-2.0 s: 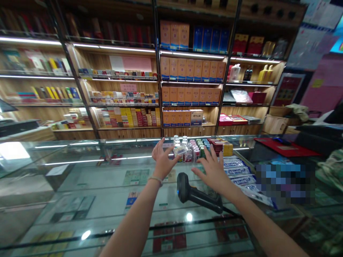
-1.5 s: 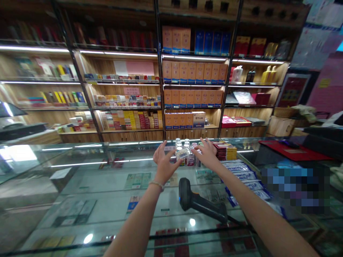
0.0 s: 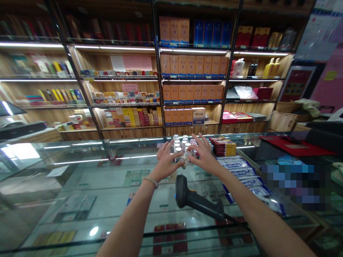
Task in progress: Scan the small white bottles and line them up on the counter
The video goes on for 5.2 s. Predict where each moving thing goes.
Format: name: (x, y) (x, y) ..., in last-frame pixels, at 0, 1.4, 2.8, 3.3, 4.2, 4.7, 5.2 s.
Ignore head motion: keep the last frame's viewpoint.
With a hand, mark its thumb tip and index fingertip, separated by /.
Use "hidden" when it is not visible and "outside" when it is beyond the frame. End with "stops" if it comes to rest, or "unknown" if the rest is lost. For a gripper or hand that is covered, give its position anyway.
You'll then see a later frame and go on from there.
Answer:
left hand: (183, 162)/(183, 155) (178, 162)/(174, 161) (175, 167)/(176, 153) (175, 166)/(177, 153) (176, 168)/(174, 147) (172, 154)/(166, 140) (170, 149)/(165, 138)
right hand: (189, 157)/(187, 153) (183, 153)/(181, 152) (183, 163)/(180, 154) unknown

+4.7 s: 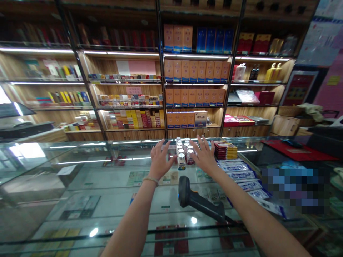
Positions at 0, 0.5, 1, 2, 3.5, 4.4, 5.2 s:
small white bottle: (182, 162) (182, 162) (182, 162) (182, 162) (182, 162) (181, 159) (186, 156)
left hand: (175, 155)/(170, 142) (173, 151)/(169, 140) (176, 155)/(177, 147) (163, 188)/(164, 177) (175, 156)/(176, 148) (179, 164)/(177, 164) (182, 163)/(183, 156)
right hand: (191, 153)/(190, 141) (192, 149)/(189, 139) (200, 163)/(196, 156) (204, 196)/(200, 185) (185, 165)/(184, 151) (186, 164)/(185, 161) (186, 161)/(188, 153)

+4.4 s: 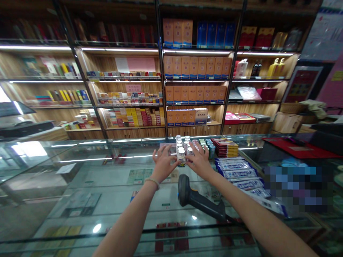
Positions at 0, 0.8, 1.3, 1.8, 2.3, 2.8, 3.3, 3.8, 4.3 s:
left hand: (179, 162)/(177, 162) (182, 161)/(182, 154) (183, 164)/(182, 157) (182, 166)/(181, 162) (179, 164)/(178, 153) stops
right hand: (186, 162)/(185, 159) (186, 160)/(188, 151) (189, 155)/(191, 145) (192, 155)/(190, 152) (193, 158)/(190, 152) (191, 160)/(190, 153) (191, 160)/(186, 149) (186, 197)/(189, 176) (188, 203)/(193, 191)

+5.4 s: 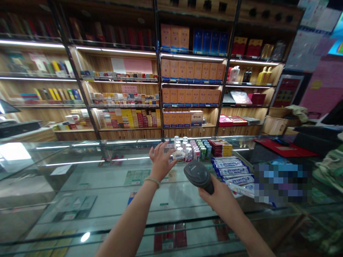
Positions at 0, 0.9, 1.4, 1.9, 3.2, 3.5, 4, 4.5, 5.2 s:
black handheld barcode scanner: (201, 178) (191, 182) (190, 188) (194, 193) stops
small white bottle: (179, 155) (178, 155) (179, 155) (178, 155) (179, 154) (180, 153) (179, 152) (172, 149) (127, 164)
left hand: (176, 159)/(175, 151) (176, 159)/(175, 151) (176, 159)/(175, 152) (176, 160)/(175, 151) (178, 158)/(178, 155) (177, 157)/(177, 155) (177, 158)/(175, 156) (169, 155)/(167, 153) (127, 169)/(124, 168)
right hand: (201, 189)/(199, 180) (195, 189)/(194, 181) (190, 198)/(192, 185) (191, 175)/(194, 166) (183, 155)/(181, 147) (183, 153)/(180, 145) (182, 152)/(184, 151) (174, 149)/(176, 149) (130, 163)/(132, 160)

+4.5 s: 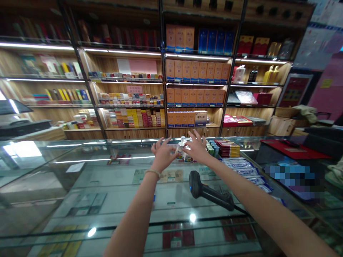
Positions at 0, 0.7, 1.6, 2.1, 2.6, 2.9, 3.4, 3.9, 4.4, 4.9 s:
small white bottle: (181, 148) (138, 163) (135, 166) (134, 158) (134, 152) (135, 149) (136, 149) stops
left hand: (179, 154)/(176, 153) (137, 167)/(135, 166) (133, 172)/(132, 169) (132, 163)/(132, 162) (132, 157)/(132, 156) (133, 154)/(133, 153) (132, 156)/(132, 153) (130, 157)/(134, 154) (130, 157)/(133, 152) (131, 151)/(127, 143)
right hand: (183, 149)/(184, 148) (141, 161)/(142, 159) (138, 170)/(142, 169) (137, 162)/(138, 163) (138, 155)/(138, 156) (139, 153)/(139, 153) (140, 155)/(141, 154) (140, 157)/(138, 151) (139, 157)/(139, 152) (137, 153)/(141, 144)

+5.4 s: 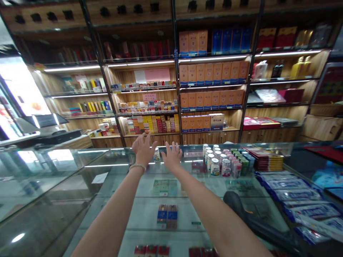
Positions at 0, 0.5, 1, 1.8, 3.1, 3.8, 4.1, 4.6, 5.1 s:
small white bottle: (215, 167) (215, 167) (215, 167) (215, 167) (217, 168) (219, 169) (220, 167) (226, 170) (225, 169)
left hand: (155, 142)/(150, 133) (173, 139)/(168, 129) (193, 137)/(189, 129) (208, 153)/(205, 147) (214, 171)/(213, 169) (217, 177)/(215, 174) (218, 173)/(215, 171) (222, 171)/(219, 171) (229, 183)/(223, 167)
right hand: (163, 152)/(166, 143) (183, 153)/(183, 143) (213, 151)/(210, 144) (222, 159)/(217, 152) (222, 166)/(220, 163) (226, 176)/(224, 170) (228, 173)/(226, 168) (230, 176)/(229, 160) (230, 173)/(234, 162)

